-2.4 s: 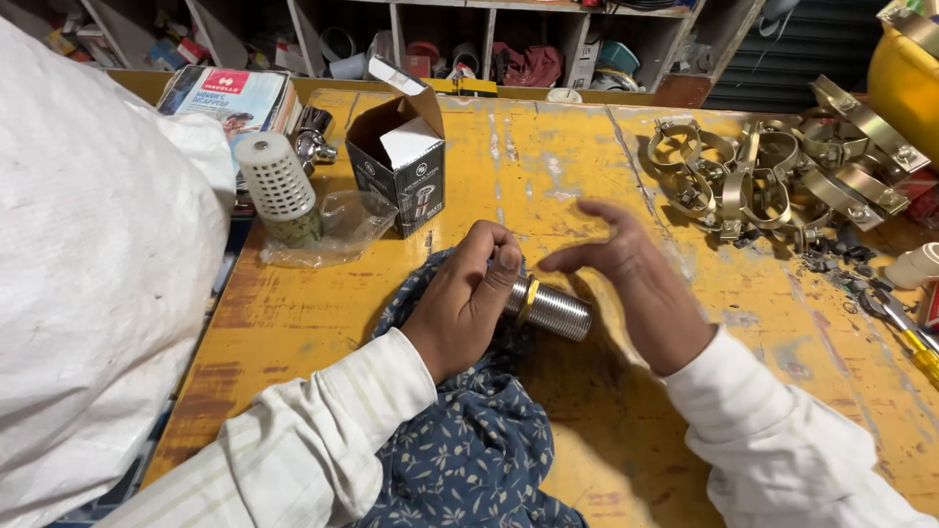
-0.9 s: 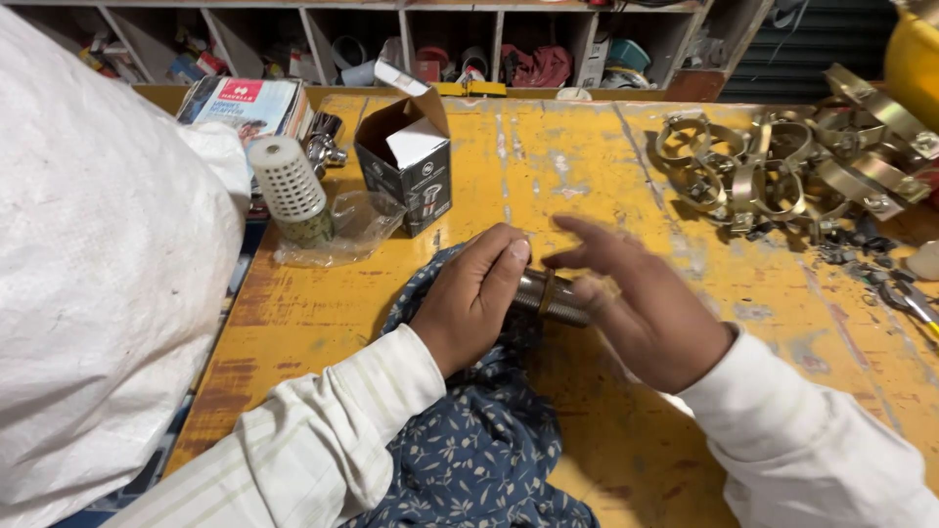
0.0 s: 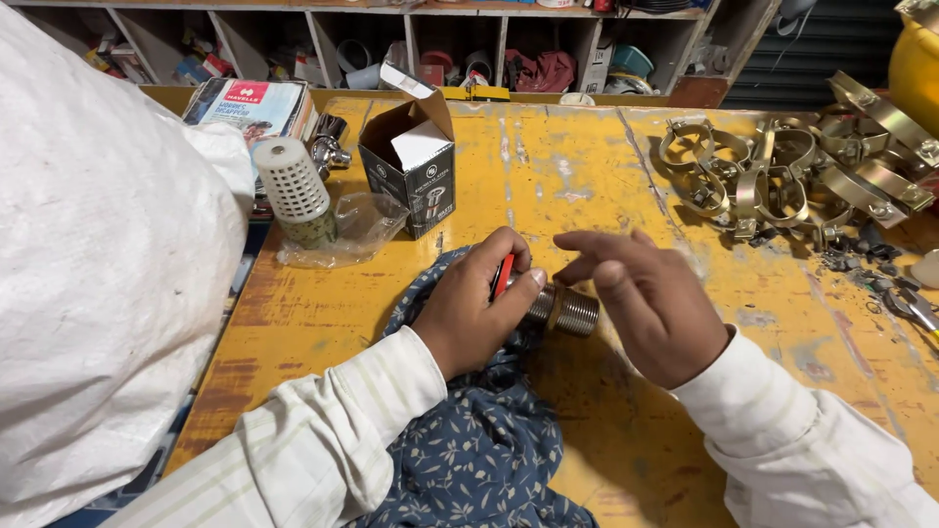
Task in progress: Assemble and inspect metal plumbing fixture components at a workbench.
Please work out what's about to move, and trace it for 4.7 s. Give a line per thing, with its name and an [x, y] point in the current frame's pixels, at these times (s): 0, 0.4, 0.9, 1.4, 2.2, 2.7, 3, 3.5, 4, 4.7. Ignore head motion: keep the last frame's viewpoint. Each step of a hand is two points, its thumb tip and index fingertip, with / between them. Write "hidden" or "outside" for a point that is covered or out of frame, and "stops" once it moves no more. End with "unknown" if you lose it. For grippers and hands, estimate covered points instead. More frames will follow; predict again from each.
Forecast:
threaded steel drain coupling with red washer: [540, 301] [541, 304] [538, 301] [538, 302] [529, 296] [530, 286] [524, 274] [526, 276] [528, 271] [505, 270]
brass ring nut: [555, 308] [561, 311] [564, 308] [568, 312] [575, 313] [580, 291] [578, 274] [582, 276] [614, 264] [675, 270]
left hand: [539, 275]/[521, 271] [542, 280]/[522, 273] [535, 273]/[516, 270] [534, 272]/[515, 269] [531, 270]/[513, 266] [524, 258]/[506, 261] [515, 246]/[502, 255] [516, 247]/[501, 254] [514, 244]/[503, 254] [519, 302]/[496, 224]
right hand: [599, 262]/[567, 238] [666, 216]/[614, 216] [679, 220]/[617, 258] [603, 249]/[576, 240] [584, 279]/[571, 248] [615, 246]/[578, 260] [593, 278]/[575, 253] [586, 285]/[587, 231] [595, 291]/[598, 244] [738, 299]/[667, 208]

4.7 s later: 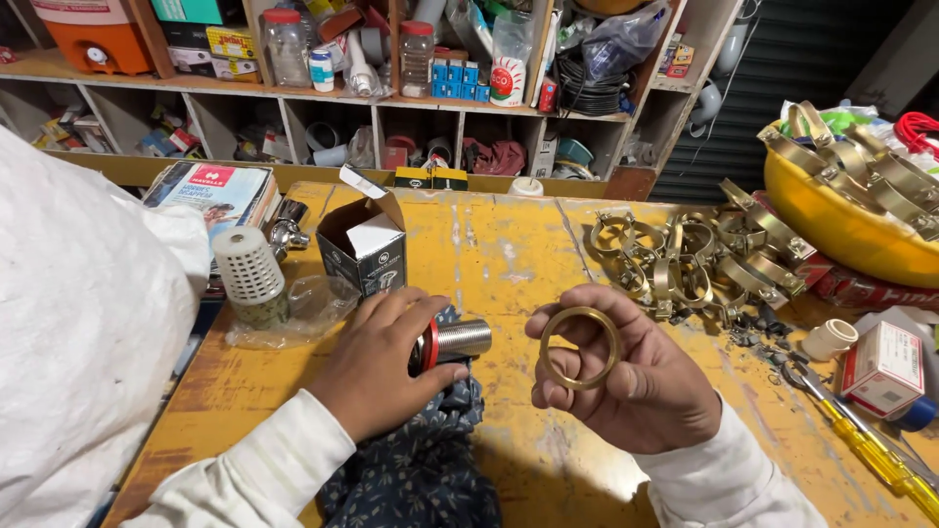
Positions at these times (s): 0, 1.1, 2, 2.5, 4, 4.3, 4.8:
brass ring nut: [578, 348] [521, 362] [533, 404] [523, 438] [508, 425] stops
steel open-ended wrench: [866, 431] [866, 431] [866, 431] [859, 415] [628, 391] [617, 396] [617, 393]
left hand: [460, 372]/[440, 300] [478, 362]/[491, 361] [512, 425]/[511, 416] [522, 470]/[518, 408] [508, 449]/[501, 374] stops
right hand: [625, 373]/[572, 295] [562, 379]/[550, 336] [601, 284]/[592, 281] [864, 457]/[886, 438] [638, 403]/[628, 388] stops

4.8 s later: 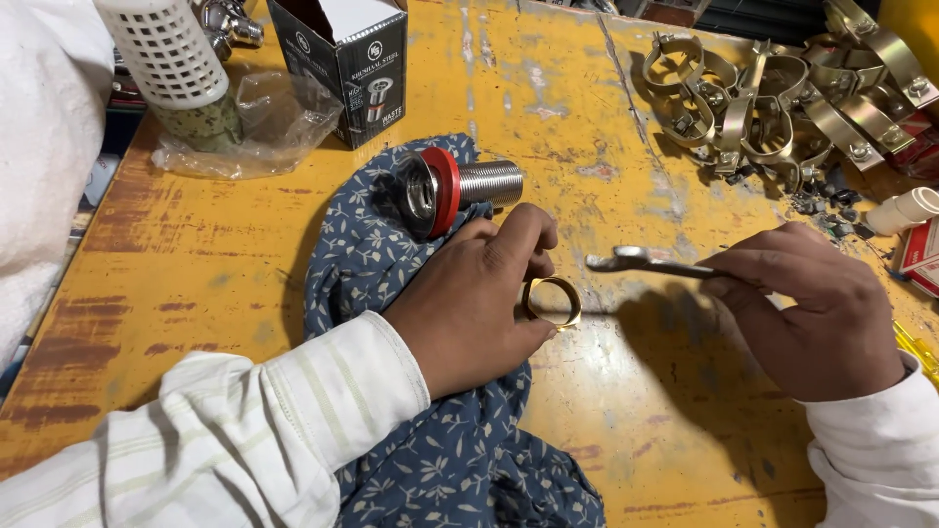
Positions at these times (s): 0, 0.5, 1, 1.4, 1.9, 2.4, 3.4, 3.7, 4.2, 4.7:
threaded steel drain coupling with red washer: [461, 188] [461, 188] [461, 188] [461, 188] [486, 186] [401, 94] [497, 204] [500, 207] stops
brass ring nut: [552, 302] [550, 306] [579, 289] [612, 278] [625, 147] [620, 188] [587, 207] [587, 210] [576, 217] [576, 214]
steel open-ended wrench: [704, 273] [683, 295] [735, 263] [860, 320] stops
left hand: [549, 328]/[545, 246] [545, 331]/[543, 253] [570, 320]/[537, 223] [572, 290]/[540, 217] [508, 216]/[504, 119] [392, 91]/[354, 61] [481, 162]/[461, 168] [485, 162]/[462, 165] [473, 154]/[461, 175] [474, 153]/[461, 176]
right hand: [718, 287]/[715, 265] [698, 309]/[685, 289] [732, 276]/[742, 257] [647, 328]/[651, 242] [636, 166]/[632, 154] [633, 196]/[623, 139] [579, 257]/[581, 167] [584, 253]/[585, 169] [569, 260]/[574, 176] [563, 260]/[557, 172]

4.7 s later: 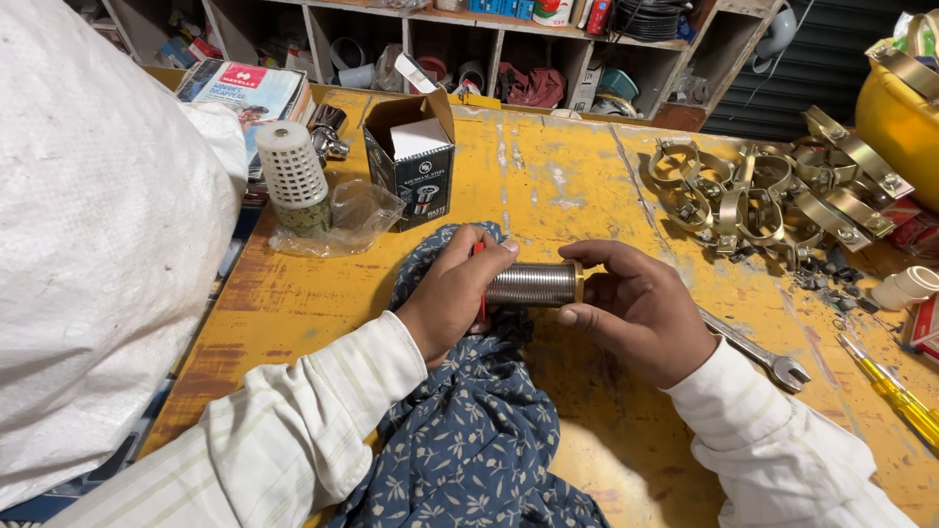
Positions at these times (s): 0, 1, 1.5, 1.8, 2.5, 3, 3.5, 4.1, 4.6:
brass ring nut: [578, 283] [575, 287] [588, 281] [583, 284] [575, 284] [578, 289] [580, 288] [713, 258] [630, 265]
right hand: [570, 315]/[564, 255] [567, 325]/[569, 261] [580, 322]/[584, 249] [574, 324]/[576, 252] [566, 312]/[579, 280] [564, 331]/[571, 260] [567, 325]/[576, 259] [743, 312]/[711, 218] [621, 302]/[631, 230]

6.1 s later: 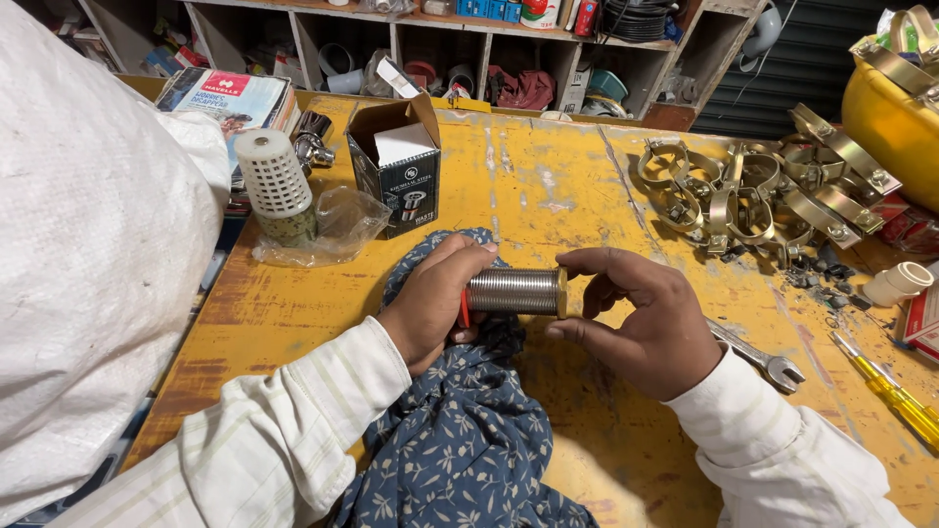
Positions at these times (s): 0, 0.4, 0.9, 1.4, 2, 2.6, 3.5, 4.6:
right hand: [553, 334]/[563, 261] [552, 339]/[563, 253] [552, 330]/[557, 270] [562, 314]/[560, 267] [561, 307]/[560, 266] [552, 335]/[562, 246] [585, 293]/[569, 257] [538, 328]/[560, 245]

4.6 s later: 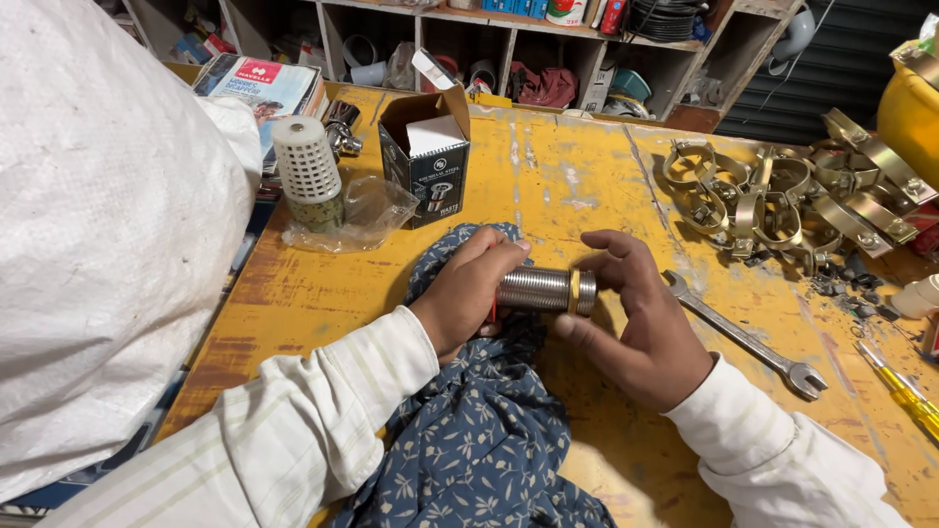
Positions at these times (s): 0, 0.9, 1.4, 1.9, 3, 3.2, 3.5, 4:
threaded steel drain coupling with red washer: [536, 289] [546, 297] [572, 277] [572, 279] [565, 291] [559, 288] stops
brass ring nut: [574, 292] [578, 298] [614, 288] [607, 284] [593, 295] [589, 297] [586, 295] [579, 299]
left hand: [517, 242]/[516, 260] [535, 248]/[526, 272] [567, 309]/[558, 230] [561, 299]/[559, 247] [530, 297]/[548, 249] [526, 291]/[543, 251] stops
right hand: [564, 322]/[588, 241] [579, 316]/[589, 244] [626, 265]/[598, 260] [665, 244]/[630, 231] [658, 270]/[625, 229] [656, 289]/[619, 232] [644, 287]/[617, 233] [635, 322]/[607, 251]

